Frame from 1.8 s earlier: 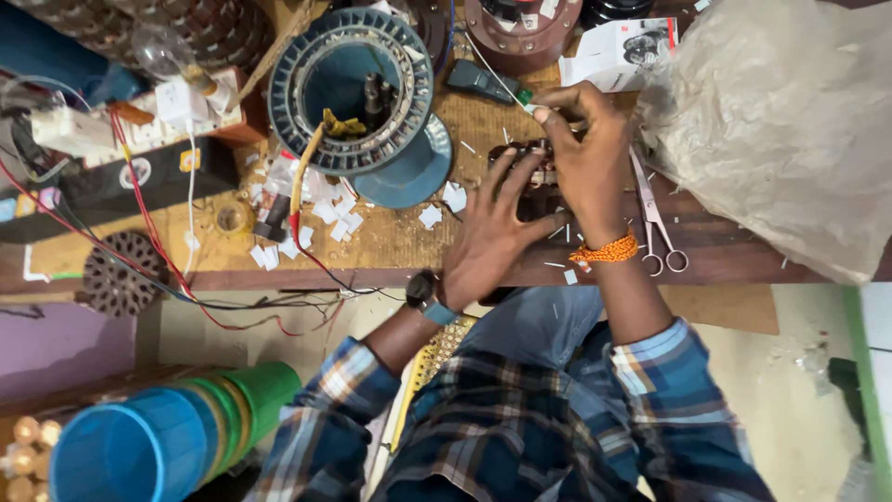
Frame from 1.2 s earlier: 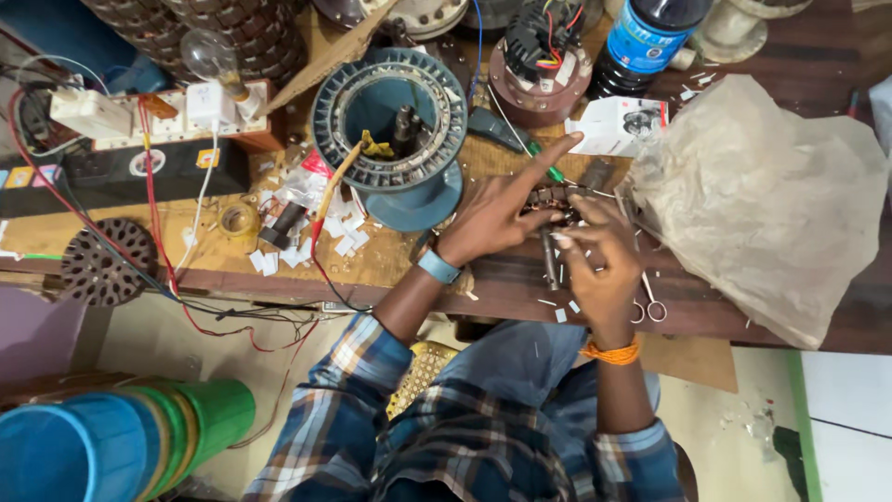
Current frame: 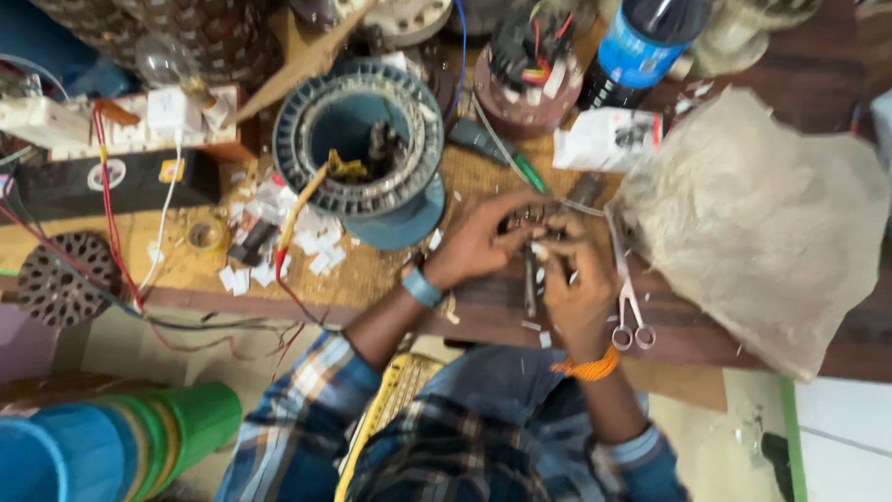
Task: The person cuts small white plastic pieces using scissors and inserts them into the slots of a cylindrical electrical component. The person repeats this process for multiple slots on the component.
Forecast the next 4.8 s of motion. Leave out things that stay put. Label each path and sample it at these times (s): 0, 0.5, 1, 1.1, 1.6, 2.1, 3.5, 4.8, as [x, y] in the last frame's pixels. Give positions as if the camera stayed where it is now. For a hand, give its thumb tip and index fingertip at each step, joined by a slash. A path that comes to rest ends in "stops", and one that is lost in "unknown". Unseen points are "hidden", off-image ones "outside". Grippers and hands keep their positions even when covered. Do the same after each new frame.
copper-wound motor stator with shaft: [531, 223] [547, 229] [550, 228] [551, 229] [547, 229] [544, 229] [562, 231] [578, 229]
small white plastic piece: [537, 248] [577, 230] [566, 237] [567, 237] [561, 231] hidden [571, 237] [587, 232]
left hand: [538, 232]/[554, 198] [553, 238]/[567, 203] [551, 243]/[568, 206] [553, 243]/[569, 207] [552, 241]/[565, 206] [550, 248]/[570, 194] [563, 245]/[576, 212] [581, 238]/[588, 205]
right hand: [548, 248]/[554, 241] [589, 231]/[594, 226] [591, 245]/[583, 235] [595, 245]/[585, 235] [584, 239]/[579, 224] [580, 237]/[579, 221] [600, 255]/[584, 240] [600, 245]/[602, 236]

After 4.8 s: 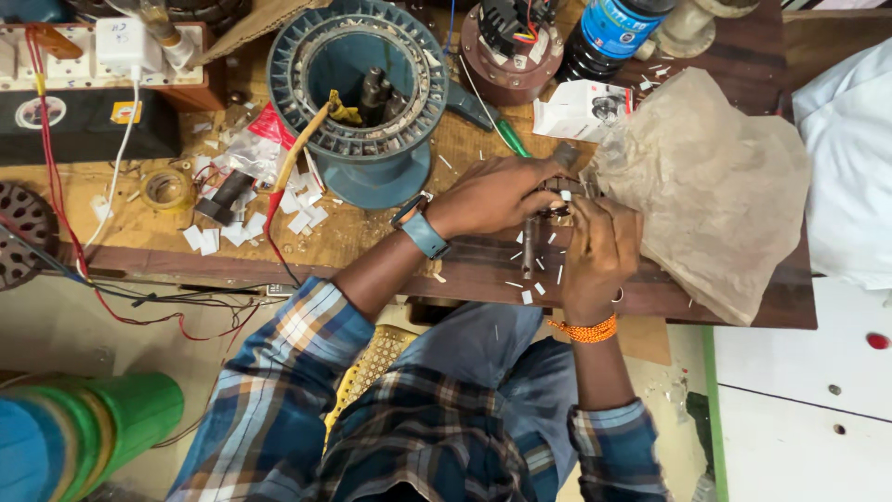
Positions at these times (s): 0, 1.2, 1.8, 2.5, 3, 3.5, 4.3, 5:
copper-wound motor stator with shaft: [555, 194] [517, 219] [505, 204] [519, 209] [513, 225] [511, 212] [513, 216] [511, 220]
small white plastic piece: [566, 195] [518, 231] [508, 217] [523, 217] [518, 236] [503, 220] [516, 226] [519, 230]
left hand: [559, 202]/[565, 172] [510, 238]/[511, 197] [501, 225]/[498, 187] [521, 228]/[516, 190] [515, 249]/[514, 205] [520, 229]/[518, 195] [512, 233]/[511, 192] [515, 235]/[507, 202]
right hand: [577, 208]/[581, 198] [529, 239]/[535, 200] [521, 221]/[524, 188] [530, 229]/[535, 185] [536, 242]/[539, 204] [523, 228]/[535, 195] [520, 235]/[533, 195] [524, 229]/[532, 195]

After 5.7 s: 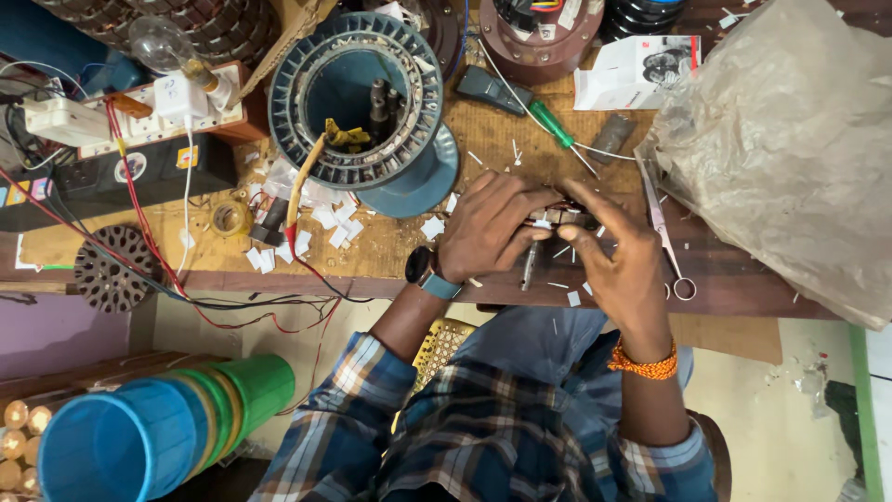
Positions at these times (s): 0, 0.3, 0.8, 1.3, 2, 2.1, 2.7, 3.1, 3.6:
copper-wound motor stator with shaft: [552, 218] [554, 217] [561, 223] [561, 223] [555, 236] [554, 235] [557, 218] [543, 180] [543, 175]
small white plastic piece: [542, 223] [539, 225] [549, 228] [559, 231] [557, 244] [555, 243] hidden hidden hidden
left hand: [547, 231]/[550, 193] [545, 228]/[547, 193] [557, 239]/[567, 200] [557, 240]/[559, 196] [555, 254]/[548, 218] [557, 254]/[548, 221] [532, 232]/[557, 195] [520, 209]/[547, 164] [492, 303]/[500, 259]
right hand: [562, 230]/[571, 181] [560, 230]/[563, 184] [573, 236]/[580, 195] [578, 234]/[583, 198] [579, 250]/[579, 218] [574, 250]/[576, 219] [627, 256]/[635, 227] [754, 329]/[749, 317] [777, 333]/[775, 324]

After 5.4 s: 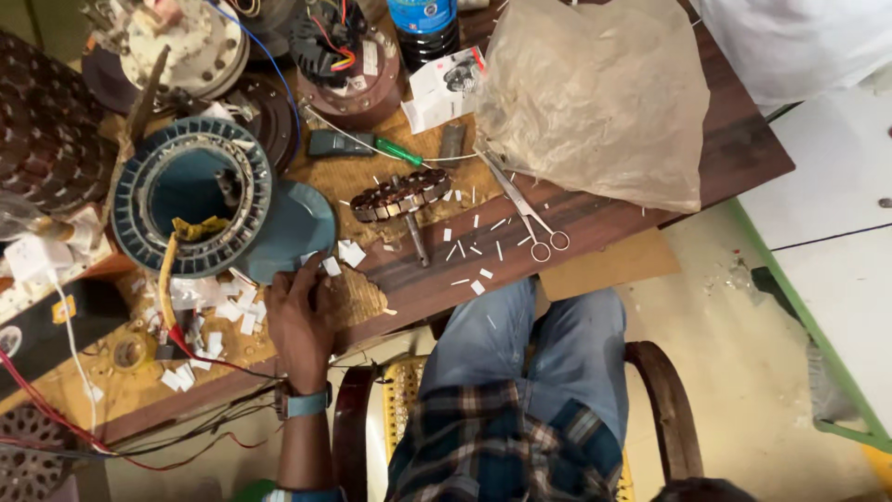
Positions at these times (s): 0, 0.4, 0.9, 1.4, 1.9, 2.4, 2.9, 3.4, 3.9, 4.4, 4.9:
steel scissors: [523, 206] [523, 206] [523, 206] [523, 206] [523, 206] [523, 206] [533, 228] [551, 299] [484, 333] stops
small white plastic piece: [308, 259] [347, 284] [399, 318] [456, 354] [460, 354] [465, 353] [466, 315] [474, 292] [460, 296] stops
left hand: [325, 283]/[319, 259] [342, 293]/[336, 264] [361, 288]/[346, 277] [461, 359]/[451, 350] [463, 356]/[463, 350] [468, 357]/[467, 346] [469, 321]/[470, 315] [470, 295]/[471, 283] [459, 288]/[459, 283] [458, 285]/[458, 280] [452, 284]/[453, 281]

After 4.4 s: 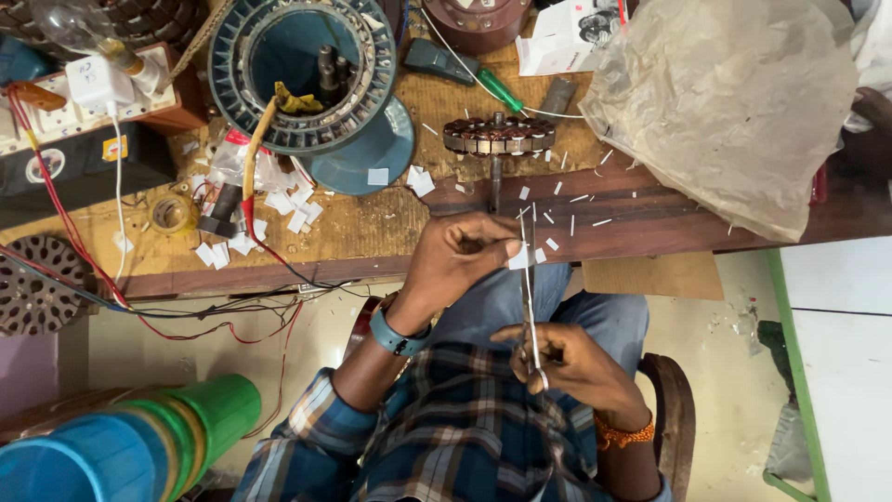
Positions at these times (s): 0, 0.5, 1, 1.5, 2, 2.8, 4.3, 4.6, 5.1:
steel scissors: [530, 300] [528, 297] [556, 279] [648, 277] [617, 275] [653, 272] [618, 255] [727, 280] [667, 236]
small white plastic piece: [520, 257] [517, 254] [512, 244] [540, 291] [541, 314] [548, 290] [498, 234] [520, 286] [536, 330]
left hand: [514, 247]/[514, 242] [510, 244]/[511, 241] [508, 236]/[515, 234] [536, 295]/[540, 281] [544, 307]/[554, 301] [534, 287]/[542, 274] [482, 234]/[490, 230] [519, 285]/[529, 266] [530, 327]/[541, 325]
right hand: [516, 393]/[495, 340] [515, 389]/[497, 341] [540, 358]/[528, 344] [547, 298]/[554, 274] [546, 315]/[550, 298] [556, 296]/[572, 278] [561, 317]/[551, 301] [653, 318]/[656, 296] [622, 302]/[627, 275]

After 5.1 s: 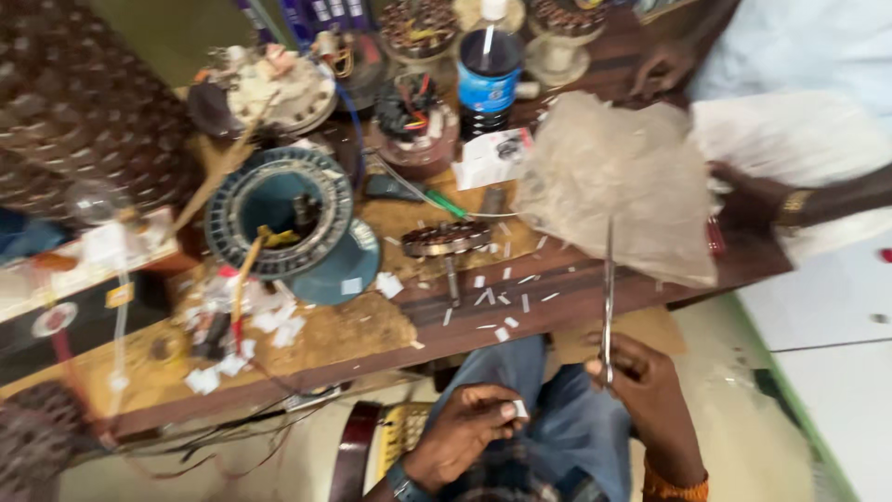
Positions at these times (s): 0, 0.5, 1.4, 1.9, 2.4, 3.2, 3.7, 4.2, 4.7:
steel scissors: [609, 300] [681, 336] [833, 412] [556, 380] [552, 369] [514, 379] [531, 374] [535, 373] [578, 358]
small white plastic piece: [519, 409] [494, 425] [522, 411] [519, 397] [529, 339] [496, 330] [507, 331] [507, 331] [489, 310]
left hand: [512, 406]/[523, 403] [492, 416]/[495, 418] [521, 405]/[530, 395] [513, 393]/[520, 392] [516, 338]/[516, 334] [488, 326]/[491, 325] [500, 326]/[504, 327] [505, 324]/[509, 327] [484, 311]/[492, 297]
right hand: [591, 367]/[591, 341] [587, 467]/[590, 446] [738, 412]/[738, 404] [527, 414]/[523, 404] [526, 450]/[522, 420] [516, 463]/[495, 434] [527, 475]/[510, 441] [535, 467]/[517, 442] [564, 412]/[555, 393]

